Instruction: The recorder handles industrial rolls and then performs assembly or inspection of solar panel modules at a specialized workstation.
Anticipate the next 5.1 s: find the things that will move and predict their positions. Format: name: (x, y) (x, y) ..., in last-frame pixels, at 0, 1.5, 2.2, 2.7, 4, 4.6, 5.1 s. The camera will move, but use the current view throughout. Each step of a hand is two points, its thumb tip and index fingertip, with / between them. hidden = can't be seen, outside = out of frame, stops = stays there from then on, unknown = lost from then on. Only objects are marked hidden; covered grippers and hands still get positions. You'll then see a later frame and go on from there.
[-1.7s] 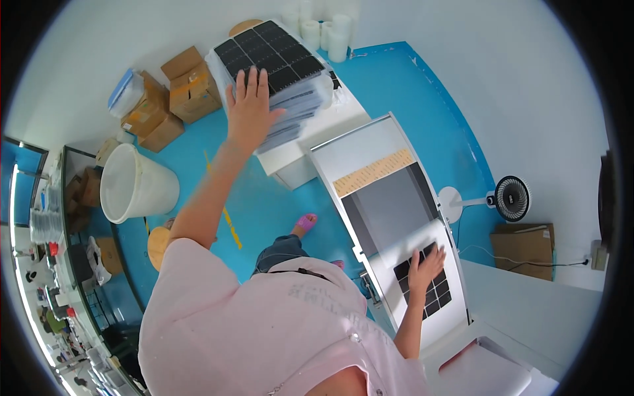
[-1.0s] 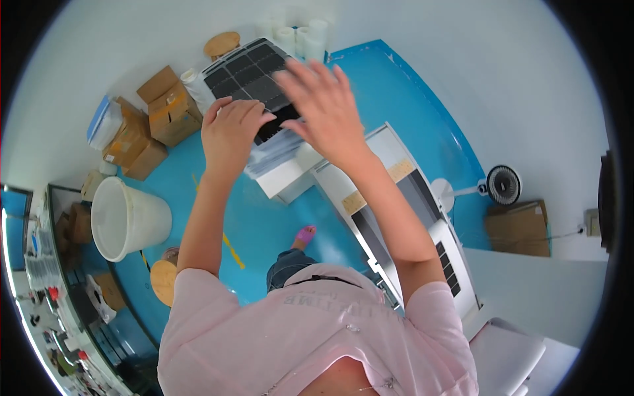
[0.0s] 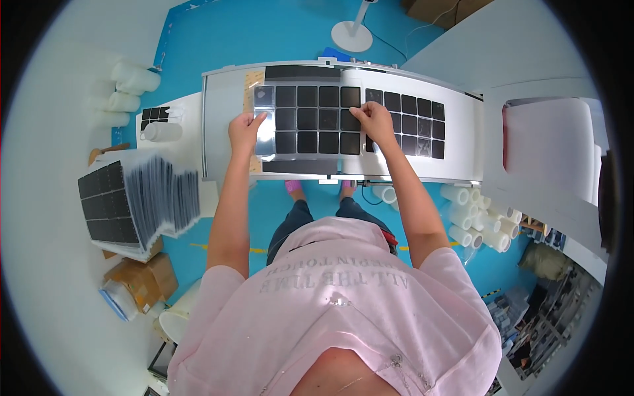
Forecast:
clear sheet with grid of black cells: (307, 121) (303, 117) (301, 116) (300, 116) (292, 122) (302, 115) (307, 114)
left hand: (265, 116)/(254, 129) (294, 111)/(279, 88) (260, 95)/(247, 89) (262, 89)/(259, 88) (251, 106)/(248, 94) (279, 106)/(276, 90) (285, 107)/(268, 83)
right hand: (352, 110)/(360, 117) (331, 105)/(343, 82) unknown

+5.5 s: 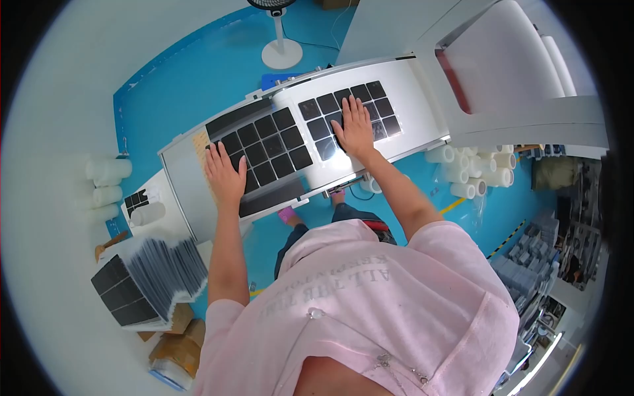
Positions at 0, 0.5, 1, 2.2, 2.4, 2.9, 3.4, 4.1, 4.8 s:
left hand: (242, 158)/(219, 144) (271, 145)/(258, 128) (355, 131)/(354, 105) (357, 133)/(358, 107) unknown
right hand: (333, 121)/(345, 98) (332, 121)/(346, 98) (375, 96)/(385, 87) (378, 85)/(385, 78) (376, 80)/(386, 72) (352, 108)/(354, 88) (306, 133)/(300, 110) (252, 150)/(240, 132) (251, 155)/(241, 135)

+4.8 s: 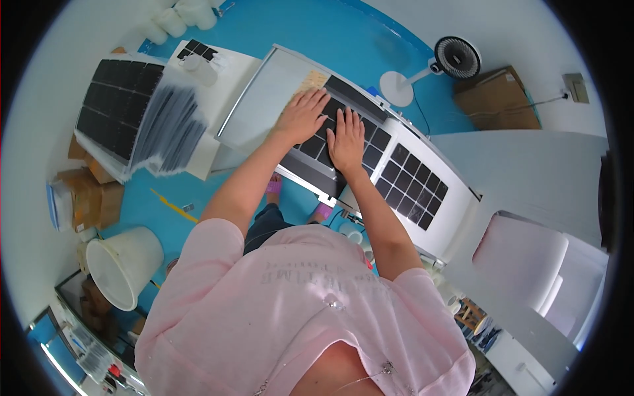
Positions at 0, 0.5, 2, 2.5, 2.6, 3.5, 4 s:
right hand: (329, 131)/(341, 112) (353, 136)/(376, 120) (398, 171)/(418, 156) (412, 202)/(434, 195) (409, 205)/(433, 199) (352, 137)/(368, 120) (364, 141)/(384, 127)

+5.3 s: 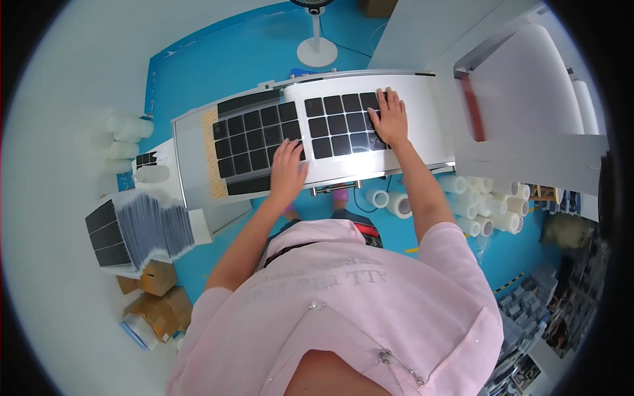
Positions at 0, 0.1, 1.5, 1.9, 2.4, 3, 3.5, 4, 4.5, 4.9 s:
left hand: (305, 164)/(300, 146) (329, 142)/(321, 119) (258, 145)/(240, 125) (261, 145)/(242, 131) (278, 195)/(270, 178) (273, 244)/(270, 240) (255, 259)/(251, 255) (245, 256)/(242, 255) (233, 241)/(230, 229) (165, 241)/(163, 238)
right hand: (371, 109)/(380, 89) (371, 110)/(381, 91) (344, 163)/(358, 143) (339, 181)/(349, 158) (342, 183)/(351, 162) (253, 134)/(255, 113) (240, 126)/(256, 100) (233, 181)/(228, 162) (304, 218)/(311, 213) (320, 209)/(327, 206)

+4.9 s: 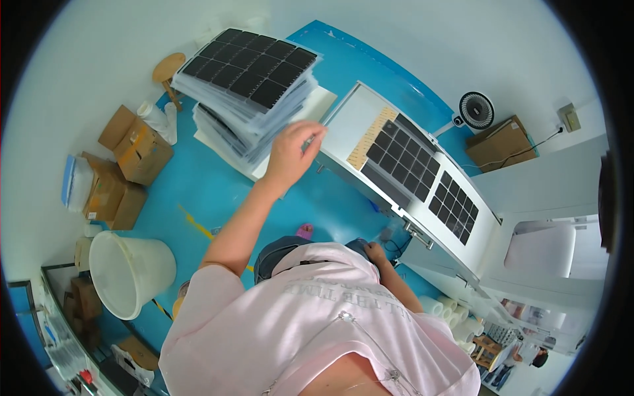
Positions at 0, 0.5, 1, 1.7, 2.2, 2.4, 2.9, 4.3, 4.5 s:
left hand: (322, 141)/(322, 138) (274, 102)/(266, 88) (296, 91)/(291, 81) (387, 161)/(393, 154) (377, 242)/(383, 226) (402, 233)/(406, 223) (411, 169)/(413, 160) (378, 125)/(374, 125) (380, 127)/(377, 126)
right hand: (363, 245)/(365, 247) (358, 244)/(360, 246) (352, 255)/(352, 256) (363, 280)/(362, 281) (369, 264)/(368, 264) (398, 239)/(394, 237) (437, 221)/(448, 214) (396, 185)/(407, 171) unknown

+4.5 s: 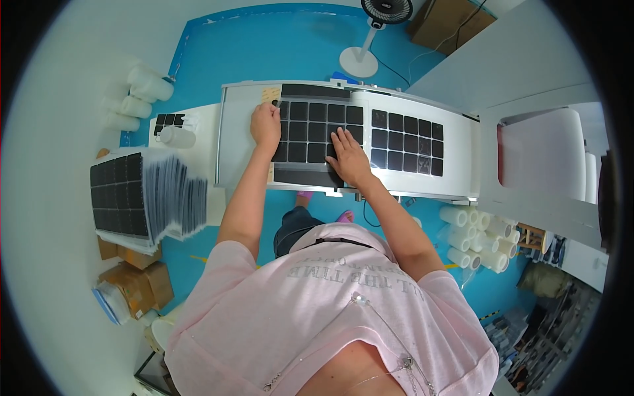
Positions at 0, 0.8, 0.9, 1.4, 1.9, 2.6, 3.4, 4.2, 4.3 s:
left hand: (277, 110)/(273, 112) (272, 111)/(273, 103) (293, 126)/(298, 114) (290, 123)/(275, 100) (303, 125)/(286, 100) (351, 144)/(348, 120) (360, 144)/(344, 129) (375, 163)/(366, 144) (374, 156)/(366, 135)

